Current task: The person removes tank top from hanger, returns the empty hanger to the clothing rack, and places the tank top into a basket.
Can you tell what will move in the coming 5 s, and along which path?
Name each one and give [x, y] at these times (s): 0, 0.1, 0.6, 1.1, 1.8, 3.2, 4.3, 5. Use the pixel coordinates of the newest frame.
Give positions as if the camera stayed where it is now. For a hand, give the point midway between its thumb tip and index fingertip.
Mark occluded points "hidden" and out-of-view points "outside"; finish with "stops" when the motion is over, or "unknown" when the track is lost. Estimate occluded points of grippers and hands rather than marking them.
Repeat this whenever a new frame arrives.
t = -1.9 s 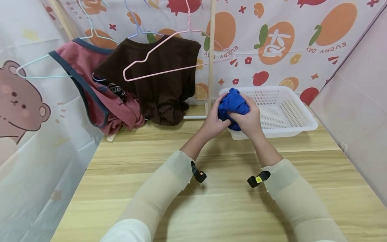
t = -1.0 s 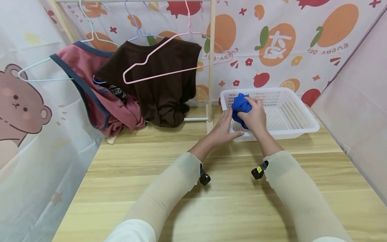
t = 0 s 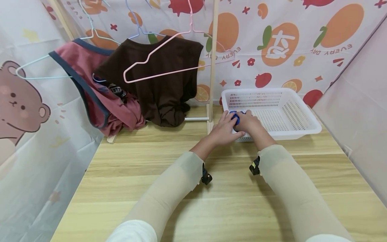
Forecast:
right hand: [224, 120] [224, 121] [225, 121] [225, 120] [223, 119] [224, 115] [225, 115] [224, 110]

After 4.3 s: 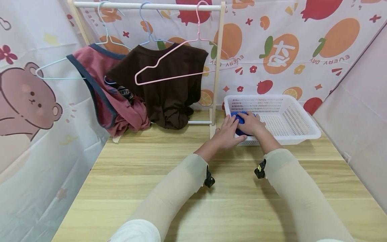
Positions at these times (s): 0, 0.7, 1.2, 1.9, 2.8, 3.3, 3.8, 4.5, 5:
blue tank top: [240, 120] [238, 123] [255, 119] stops
left hand: [233, 126] [231, 125] [212, 123] [169, 115] [128, 79] [121, 49] [130, 25] [140, 29] [140, 33]
right hand: [228, 118] [227, 113] [217, 105] [207, 79] [205, 78] [205, 81] stops

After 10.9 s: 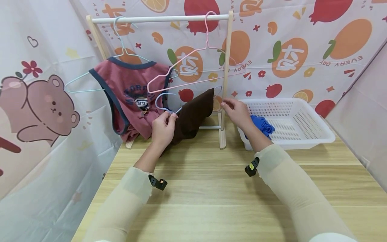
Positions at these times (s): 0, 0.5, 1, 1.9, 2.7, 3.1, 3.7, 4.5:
brown tank top: [190, 118] [191, 119] [194, 119] [200, 124] [202, 123] [203, 121] [206, 118] [205, 118]
lavender-blue hanger: [174, 114] [174, 112] [183, 106] [198, 107] [193, 106] [192, 104] [189, 102] [186, 100]
left hand: [165, 115] [164, 115] [169, 110] [187, 111] [181, 109] [181, 108] [178, 103] [174, 101]
right hand: [212, 101] [209, 105] [203, 102] [201, 109] [219, 104] [225, 101] [231, 98] [237, 95]

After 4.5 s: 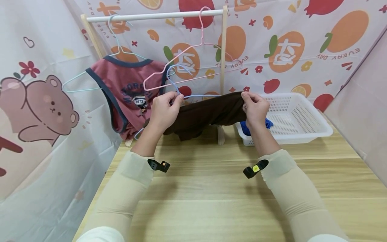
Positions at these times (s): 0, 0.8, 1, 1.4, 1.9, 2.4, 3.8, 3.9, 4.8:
brown tank top: [202, 115] [200, 116] [200, 116] [201, 118] [200, 123] [198, 127] [189, 133] stops
lavender-blue hanger: [182, 97] [173, 86] [177, 89] [182, 90] [187, 90] [188, 90] [193, 89] [193, 89] [196, 87]
left hand: [170, 98] [166, 91] [167, 92] [172, 93] [174, 95] [177, 94] [182, 92] [183, 91] [186, 90]
right hand: [233, 91] [233, 93] [232, 94] [229, 95] [218, 103] [207, 111] [179, 118] [177, 119] [177, 121]

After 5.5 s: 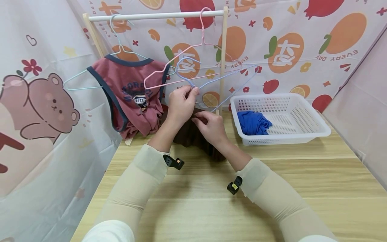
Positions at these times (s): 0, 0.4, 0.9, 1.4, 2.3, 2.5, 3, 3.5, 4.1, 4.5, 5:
lavender-blue hanger: [198, 88] [199, 88] [198, 83] [181, 74] [109, 56] [87, 57] [79, 64] [112, 70] [125, 56] [138, 44] [152, 36]
left hand: [187, 91] [188, 91] [188, 87] [173, 76] [99, 54] [76, 55] [71, 62] [102, 69] [114, 58] [128, 44] [142, 35]
right hand: [183, 118] [182, 119] [179, 123] [180, 128] [184, 129] [184, 129] [184, 129] [187, 129] [187, 134] stops

